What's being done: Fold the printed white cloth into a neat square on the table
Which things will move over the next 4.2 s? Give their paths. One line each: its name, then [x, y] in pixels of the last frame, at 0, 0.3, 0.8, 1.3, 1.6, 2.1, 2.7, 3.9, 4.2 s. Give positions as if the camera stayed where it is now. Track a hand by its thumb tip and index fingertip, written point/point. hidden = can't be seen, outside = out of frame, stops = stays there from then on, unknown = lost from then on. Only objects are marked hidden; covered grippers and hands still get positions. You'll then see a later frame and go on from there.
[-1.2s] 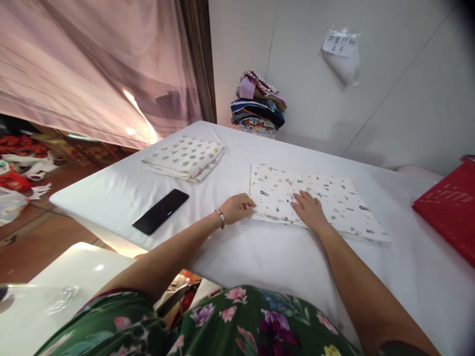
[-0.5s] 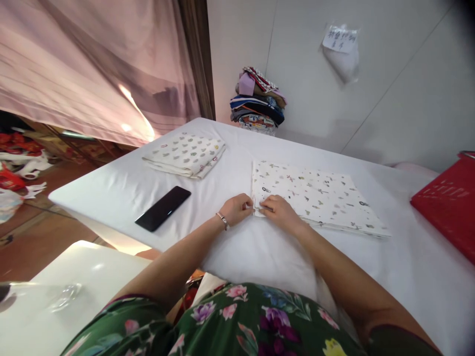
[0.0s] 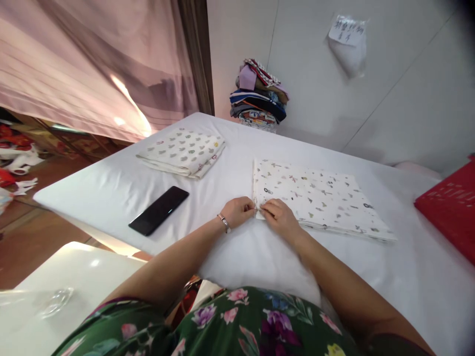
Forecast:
white cloth with small animal prints: [312, 197] [311, 197] [310, 197] [310, 197] [311, 196] [308, 194] [310, 193] [290, 200] [290, 202]
left hand: [255, 211]/[252, 213] [256, 210]/[255, 213] [256, 218]/[258, 214] [256, 214]/[256, 217] [255, 218]/[253, 214] [249, 211]/[250, 214] [258, 213]/[254, 216] [275, 170]/[266, 160] [275, 170]/[266, 161]
right hand: [263, 212]/[260, 211] [261, 213]/[260, 211] [267, 214]/[263, 214] [263, 220]/[262, 218] [266, 213]/[262, 212] [259, 216]/[259, 217] [291, 227]/[283, 221] [329, 181]/[333, 175] [333, 177]/[337, 173]

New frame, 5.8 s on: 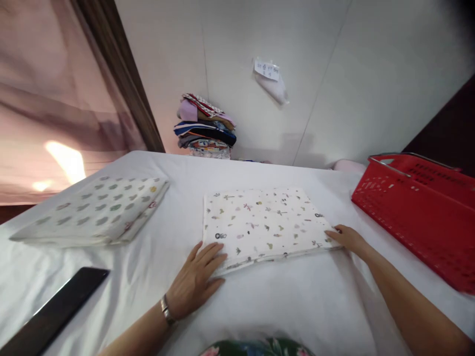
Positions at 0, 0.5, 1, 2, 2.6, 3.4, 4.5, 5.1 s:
white cloth with small animal prints: [266, 224] [277, 230] [274, 233] [276, 231] [276, 229] [276, 229] [268, 231] [264, 232]
left hand: [219, 278]/[228, 258] [221, 281]/[228, 273] [210, 209]/[211, 209] [209, 196]/[207, 198] [211, 194]/[209, 198] [206, 199]/[212, 197] [207, 202]/[211, 196] [206, 200]/[208, 198]
right hand: [327, 231]/[332, 232] [341, 231]/[344, 235] [327, 230]/[328, 222] [301, 231]/[300, 223] [301, 231]/[300, 224] [301, 231]/[299, 223] stops

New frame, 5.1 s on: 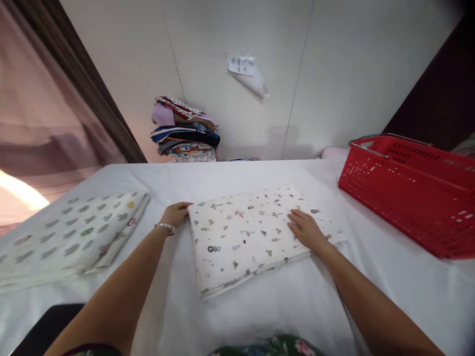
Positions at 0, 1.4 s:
left hand: [191, 209]/[193, 206] [229, 243]/[226, 226]

